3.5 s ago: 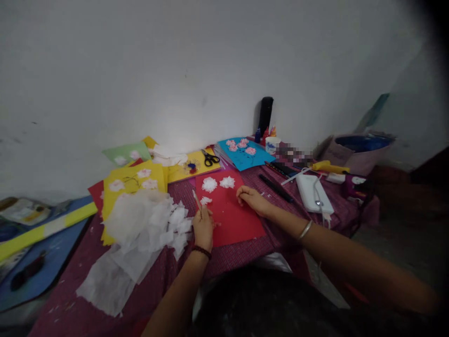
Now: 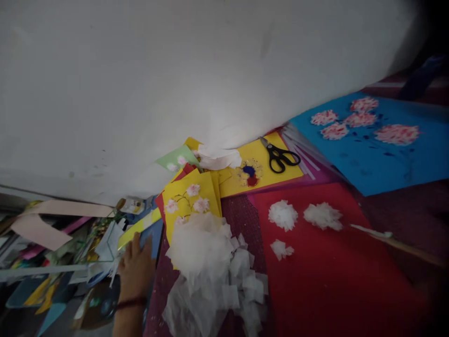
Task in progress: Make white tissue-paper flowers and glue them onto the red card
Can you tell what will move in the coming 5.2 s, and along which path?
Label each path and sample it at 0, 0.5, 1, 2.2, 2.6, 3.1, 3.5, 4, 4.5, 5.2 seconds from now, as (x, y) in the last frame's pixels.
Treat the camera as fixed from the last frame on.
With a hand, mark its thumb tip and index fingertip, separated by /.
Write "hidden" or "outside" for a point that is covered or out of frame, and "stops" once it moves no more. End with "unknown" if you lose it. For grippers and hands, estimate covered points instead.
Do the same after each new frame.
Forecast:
thin wooden stick: hidden hidden (442, 251) (440, 328) (415, 332) (341, 285) (328, 263) (330, 267) (320, 256) (345, 291)
small white tissue square: hidden hidden (230, 244) (386, 327) (318, 310) (272, 276) (280, 281) (278, 277) (277, 279) (281, 262)
small white tissue square: hidden hidden hidden (288, 332) (285, 322) (282, 312) stops
left hand: (160, 247)/(159, 240) (224, 233)/(233, 232) (235, 240)/(231, 241) (308, 334)/(303, 311) (331, 322)/(314, 322) (271, 275)/(274, 283) (277, 277)/(280, 284) (273, 273)/(277, 279) (273, 273)/(277, 279) (278, 262)/(279, 268)

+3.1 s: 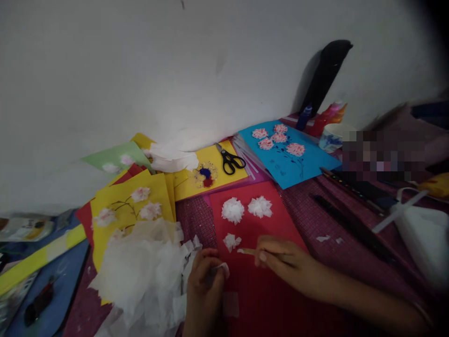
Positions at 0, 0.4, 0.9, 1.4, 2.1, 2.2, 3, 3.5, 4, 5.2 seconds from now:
thin wooden stick: (270, 255) (263, 241) (264, 244) (258, 237) (272, 259) (273, 261) (270, 264) (268, 265) (263, 262) (297, 264)
small white tissue square: (223, 270) (229, 272) (227, 270) (227, 271) (230, 254) (233, 257) (237, 250) (239, 243) (234, 242) (231, 239)
left hand: (222, 267)/(224, 274) (227, 268)/(229, 274) (224, 266)/(227, 270) (224, 266)/(227, 271) (228, 253)/(229, 259) (232, 254)/(232, 262) (235, 247)/(237, 248) (237, 260)/(244, 242) (228, 261)/(230, 264) (218, 300)/(224, 279)
right hand: (259, 253)/(265, 272) (250, 238)/(252, 253) (254, 236)/(257, 254) (249, 234)/(249, 249) (269, 261)/(265, 273) (268, 263)/(262, 273) (265, 264)/(258, 273) (261, 266)/(256, 275) (254, 261)/(253, 272) (289, 263)/(288, 276)

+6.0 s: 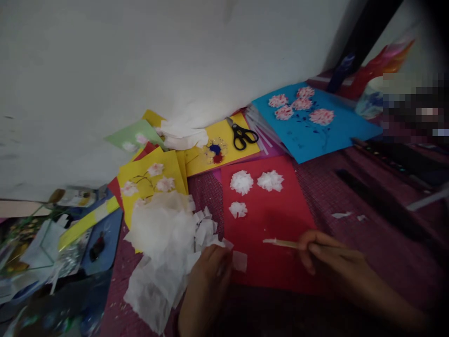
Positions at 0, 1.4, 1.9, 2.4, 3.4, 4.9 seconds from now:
thin wooden stick: (312, 249) (322, 233) (308, 234) (299, 231) (305, 258) (311, 210)
small white tissue square: (239, 261) (266, 217) (267, 211) stops
small white tissue square: hidden hidden hidden hidden (218, 250) (259, 236)
left hand: (224, 262)/(231, 260) (264, 213)/(264, 216) (269, 206)/(268, 211) (235, 229)/(237, 228) (211, 254)/(218, 256) (256, 234)/(261, 239)
right hand: (304, 243)/(299, 252) (316, 232)/(310, 240) (298, 232)/(291, 237) (294, 231)/(286, 235) (298, 260)/(297, 271) (304, 206)/(300, 213)

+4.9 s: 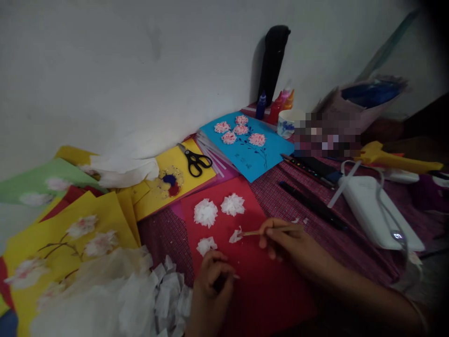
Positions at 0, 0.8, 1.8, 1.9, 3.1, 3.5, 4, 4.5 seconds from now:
thin wooden stick: (270, 231) (296, 246) (284, 248) (284, 247) (280, 240) (278, 246) (280, 247) (289, 236)
small white tissue square: (233, 275) (246, 240) (243, 237) (244, 237) (244, 237) (242, 236) hidden hidden
left hand: (229, 273)/(235, 278) (243, 240)/(246, 247) (244, 240)/(243, 247) (245, 241)/(241, 247) (237, 271)/(240, 264) (240, 244)/(246, 240) (238, 242)/(245, 243) (234, 238)/(239, 244)
right hand: (264, 228)/(263, 237) (289, 245)/(291, 260) (275, 247)/(274, 258) (274, 247)/(272, 257) (276, 239)/(275, 253) (271, 246)/(268, 255) (272, 249)/(265, 254) (286, 235)/(280, 250)

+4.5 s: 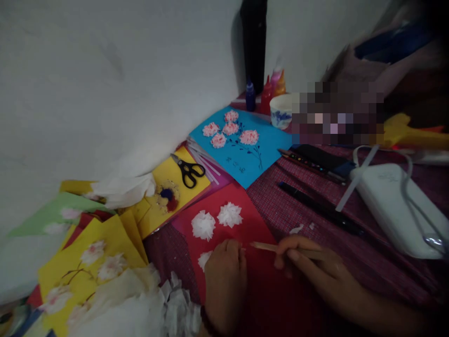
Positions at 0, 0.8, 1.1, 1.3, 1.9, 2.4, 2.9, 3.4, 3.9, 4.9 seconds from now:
thin wooden stick: (288, 251) (268, 271) (277, 257) (281, 257) (283, 263) (276, 266) (286, 259) (282, 291) (252, 312) (256, 311)
small white tissue square: hidden hidden hidden hidden hidden hidden (204, 318) (187, 333) (234, 330) outside
left hand: (234, 250)/(240, 255) (229, 317)/(236, 313) (209, 263)/(216, 241) (223, 246)/(230, 245) (230, 245)/(230, 247) (219, 230)/(220, 230) outside/(212, 325) outside (223, 316)/(229, 319) outside
right hand: (284, 250)/(279, 267) (264, 272)/(259, 281) (274, 258)/(269, 266) (277, 257)/(272, 271) (281, 264)/(277, 279) (269, 268)/(265, 278) (276, 257)/(279, 271) (274, 294)/(281, 313) (238, 330)/(246, 325) (250, 331)/(252, 336)

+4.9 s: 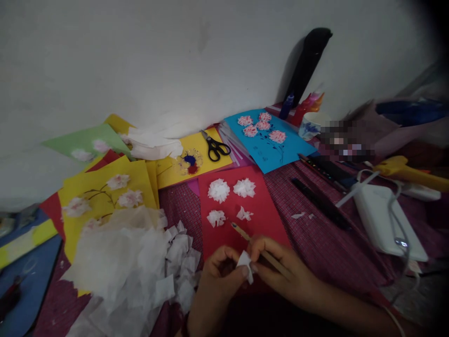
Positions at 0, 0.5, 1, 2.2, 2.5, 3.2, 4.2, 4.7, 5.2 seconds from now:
thin wooden stick: (261, 250) (288, 258) (290, 253) (263, 259) (262, 256) (260, 248) (274, 237) (276, 251) (285, 259)
small white tissue square: (246, 265) (240, 239) (243, 233) (245, 225) (242, 223) (245, 218) stops
small white tissue square: hidden hidden hidden hidden hidden hidden hidden (178, 242) (190, 257)
left hand: (249, 269)/(241, 269) (238, 231)/(237, 236) (241, 228)/(241, 234) (242, 234)/(253, 225) (238, 247)/(245, 229) (237, 245)/(244, 233) (183, 212)/(186, 222) (189, 264)/(190, 246) (188, 261)/(187, 267)
right hand: (254, 262)/(255, 264) (289, 267)/(274, 263) (288, 261)/(275, 259) (265, 270)/(246, 251) (266, 270)/(249, 254) (257, 252)/(246, 248) (269, 241)/(257, 242) (275, 252)/(265, 255) (275, 263)/(263, 264)

